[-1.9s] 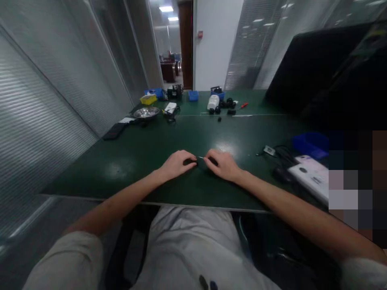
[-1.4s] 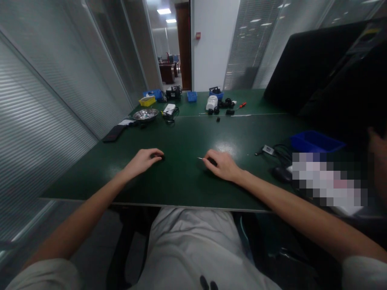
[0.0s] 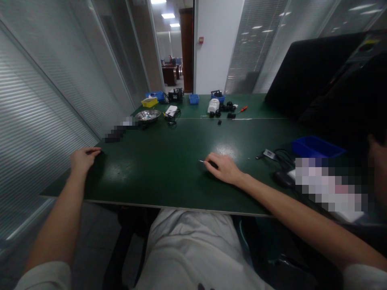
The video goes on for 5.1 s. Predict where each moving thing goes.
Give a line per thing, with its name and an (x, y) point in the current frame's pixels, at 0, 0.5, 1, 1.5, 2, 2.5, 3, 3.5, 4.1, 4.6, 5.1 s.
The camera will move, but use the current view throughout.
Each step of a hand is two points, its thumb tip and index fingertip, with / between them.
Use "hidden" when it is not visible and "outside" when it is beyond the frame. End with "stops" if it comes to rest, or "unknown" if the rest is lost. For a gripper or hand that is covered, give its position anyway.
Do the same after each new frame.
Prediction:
small black plastic part: (102, 151) (99, 151) (101, 151) (103, 152) (194, 164) (200, 166) (200, 166) (200, 169) (197, 169) (198, 168) (193, 164)
left hand: (101, 151)/(98, 150) (100, 151)/(99, 149) (100, 151)/(99, 152) (103, 152)/(100, 152) (193, 166)/(190, 166) (199, 168)/(200, 163) (198, 167)/(200, 165) (199, 169)/(202, 168) (197, 162)/(197, 162) (195, 169)/(202, 166) (192, 165)/(194, 162)

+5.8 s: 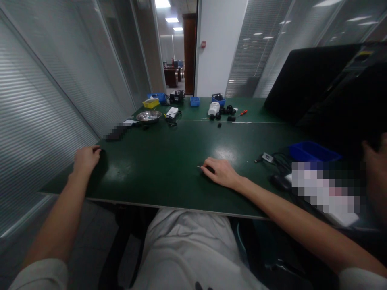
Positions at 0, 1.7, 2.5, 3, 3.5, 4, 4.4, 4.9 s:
small black plastic part: (101, 150) hidden (196, 170) (198, 170) (199, 170) (199, 170) (199, 172) (197, 169)

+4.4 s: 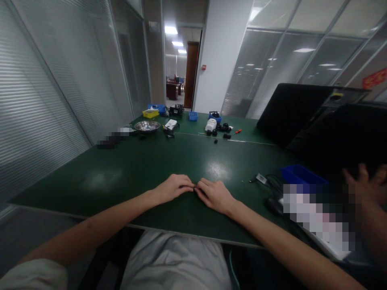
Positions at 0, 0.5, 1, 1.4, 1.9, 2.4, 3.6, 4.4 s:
small black plastic part: (194, 189) (192, 186) (191, 186) (193, 188) (153, 168) (92, 157) (89, 156) hidden
thin metal-tipped tool: (195, 187) (194, 187) (194, 186) (198, 180) (197, 181) stops
left hand: (193, 190)/(196, 190) (192, 183)/(193, 185) (188, 181)/(191, 182) (191, 190)/(194, 188) (149, 170)/(152, 167) (91, 159)/(89, 155) (89, 158)/(89, 154) unknown
right hand: (197, 191)/(199, 191) (196, 191)/(199, 190) (197, 189)/(199, 190) (201, 183)/(203, 186) stops

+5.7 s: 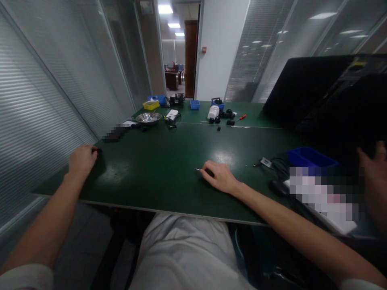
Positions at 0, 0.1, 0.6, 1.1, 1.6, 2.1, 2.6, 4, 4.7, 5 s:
small black plastic part: (99, 151) (100, 150) (168, 164) (194, 173) (195, 173) (196, 174) (196, 174) (189, 167) (99, 150) (100, 151)
left hand: (99, 152)/(96, 149) (100, 152)/(97, 150) (166, 166)/(166, 163) (193, 176)/(194, 171) (194, 175)/(196, 172) (193, 175)/(196, 172) (195, 175)/(197, 173) (186, 168)/(190, 166) (98, 153)/(96, 150) (98, 152)/(98, 150)

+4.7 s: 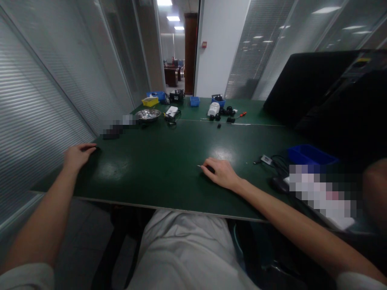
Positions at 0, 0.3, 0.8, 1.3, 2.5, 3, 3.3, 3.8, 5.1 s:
small black plastic part: (98, 147) (99, 148) (97, 149) (97, 148) (198, 170) stops
left hand: (97, 150)/(95, 147) (97, 149)/(96, 147) (96, 149)/(96, 147) (97, 149)/(94, 148) (196, 173)/(195, 172) (198, 172)/(199, 168) (198, 172)/(198, 169) (197, 170)/(199, 169) (194, 171)/(199, 166)

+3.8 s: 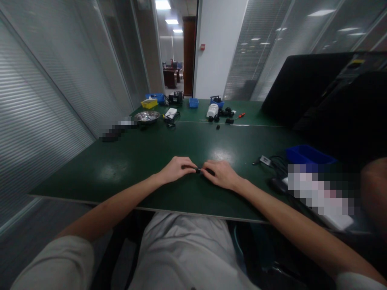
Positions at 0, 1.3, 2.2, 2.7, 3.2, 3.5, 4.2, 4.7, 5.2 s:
small black plastic part: (198, 171) (198, 170) (109, 150) (92, 152) (91, 153) (91, 153) (128, 150) (196, 170) (197, 170)
left hand: (196, 172)/(198, 170) (193, 172)/(198, 168) (112, 152)/(110, 148) (92, 153)/(89, 151) unknown

